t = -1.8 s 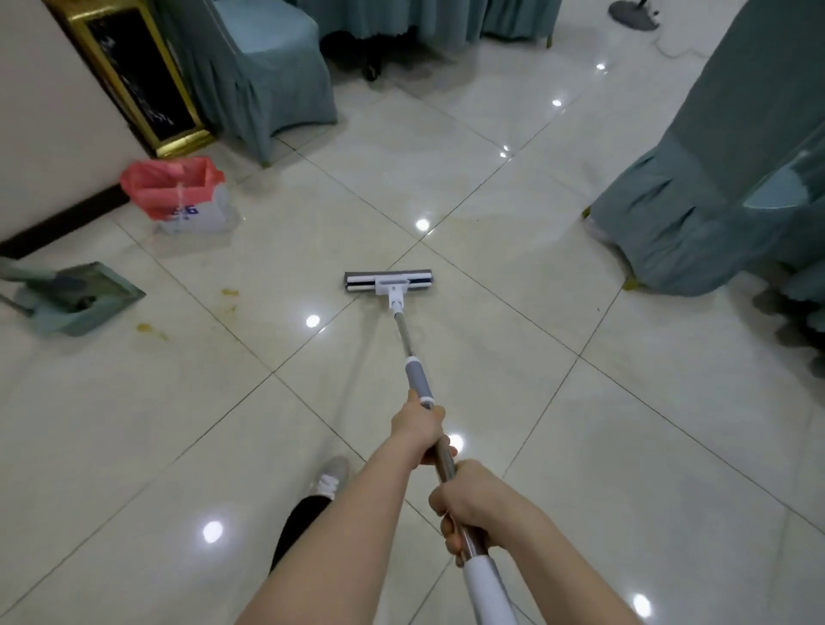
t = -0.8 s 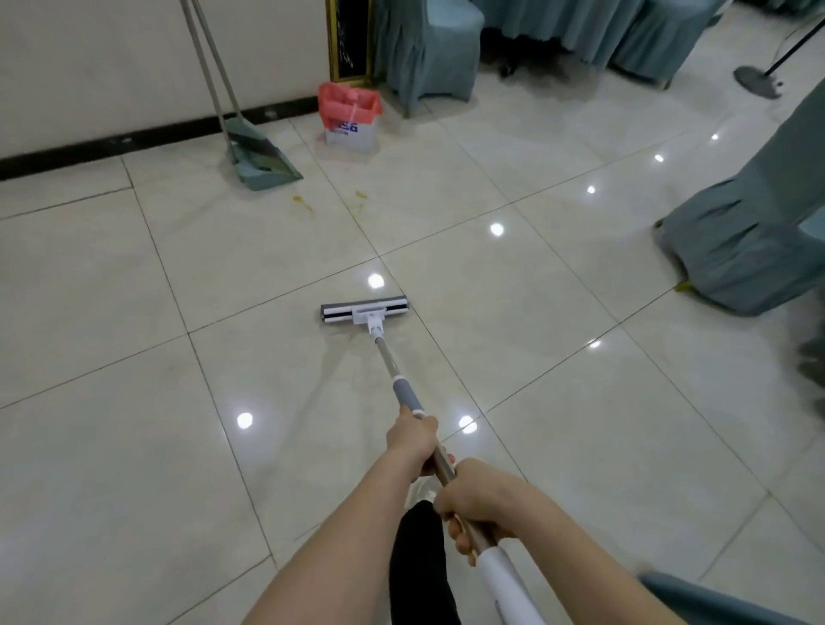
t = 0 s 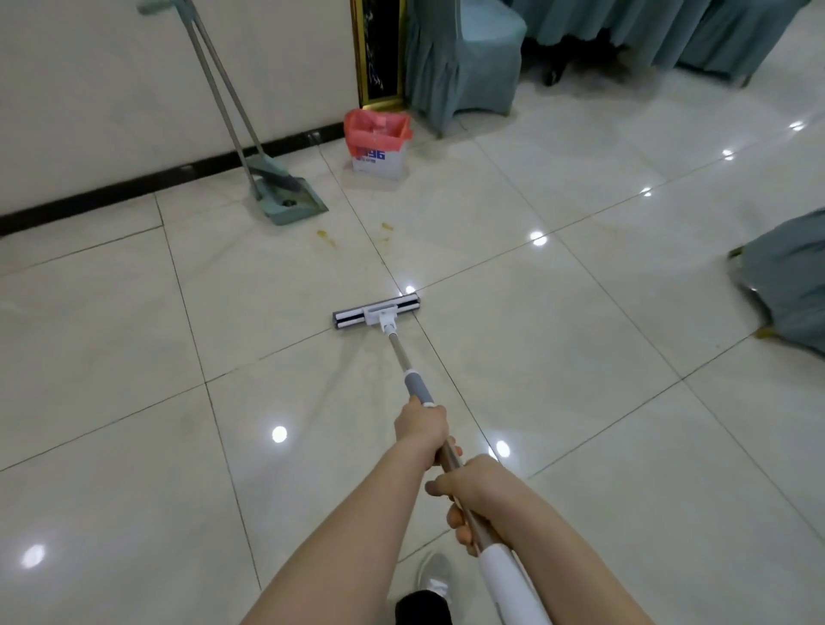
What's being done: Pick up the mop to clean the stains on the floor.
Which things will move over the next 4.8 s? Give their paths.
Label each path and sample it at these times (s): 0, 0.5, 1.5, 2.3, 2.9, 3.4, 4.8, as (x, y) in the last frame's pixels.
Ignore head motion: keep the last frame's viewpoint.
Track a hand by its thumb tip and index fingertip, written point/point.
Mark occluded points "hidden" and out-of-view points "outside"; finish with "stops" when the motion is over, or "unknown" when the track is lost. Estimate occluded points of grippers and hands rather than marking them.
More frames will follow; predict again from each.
white sponge mop with metal pole: (418, 387) (391, 254) (391, 286) (380, 296) (289, 180) (273, 161) (376, 339)
left hand: (435, 410)/(432, 408) (404, 281)/(404, 284) (415, 308)/(406, 309) (401, 317)/(395, 314) (312, 202)/(309, 205) (293, 183)/(295, 185) (401, 346)/(397, 350)
right hand: (433, 491)/(443, 490) (396, 309)/(404, 317) (439, 357)/(434, 353) (412, 357)/(423, 360) (299, 212)/(310, 216) (279, 190)/(287, 199) (445, 387)/(449, 381)

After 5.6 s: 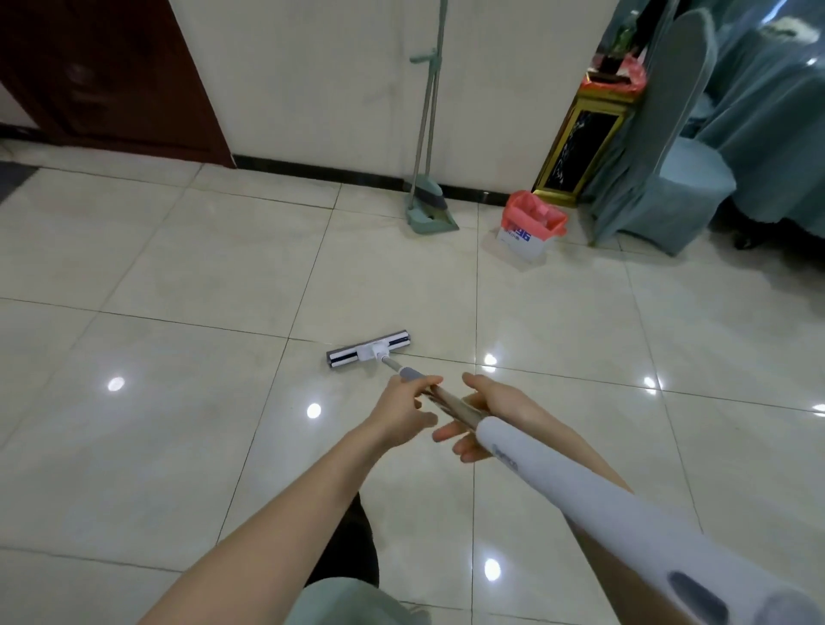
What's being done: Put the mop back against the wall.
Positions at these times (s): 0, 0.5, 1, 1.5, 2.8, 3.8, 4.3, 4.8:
white sponge mop with metal pole: (415, 379) (390, 268) (348, 200) (328, 126) (262, 1) stops
left hand: (431, 416)/(440, 384) (398, 278)/(398, 279) (350, 163)/(346, 160) (326, 75)/(322, 75) outside outside outside (407, 15)/(412, 13)
right hand: (463, 378)/(446, 419) (375, 250)/(383, 244) (318, 93)/(326, 93) outside/(300, 2) outside outside outside outside

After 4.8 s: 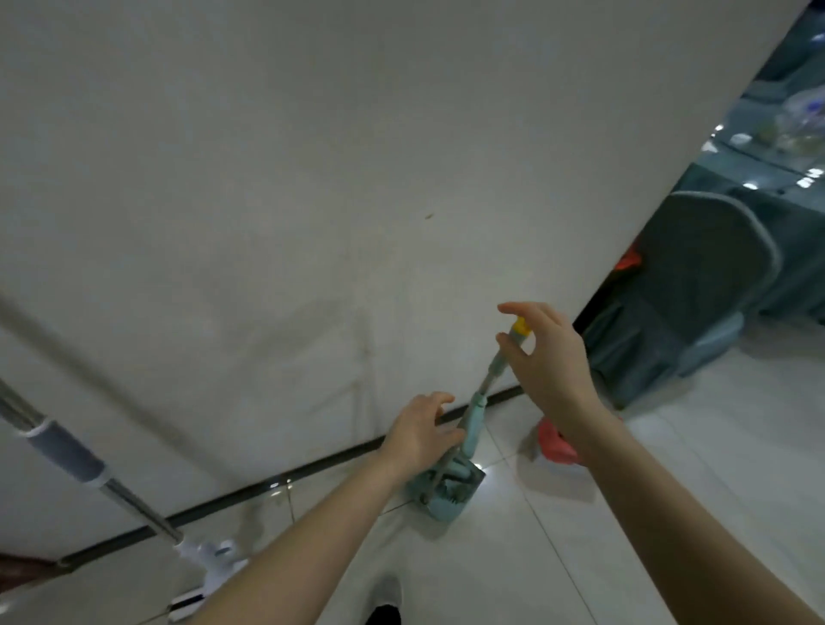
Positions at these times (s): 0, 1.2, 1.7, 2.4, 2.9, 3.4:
green broom and dustpan set: (472, 425) (415, 427) (417, 434) (372, 418) (364, 423) (361, 438)
left hand: (464, 430)/(451, 398) (369, 393)/(372, 375) (405, 398)/(383, 381) (360, 383)/(350, 361) (367, 387)/(361, 356) (366, 393)/(358, 361)
right hand: (501, 335)/(500, 305) (409, 308)/(416, 295) (420, 316)/(410, 295) (362, 308)/(366, 291) (356, 297)/(366, 286) (349, 296)/(359, 287)

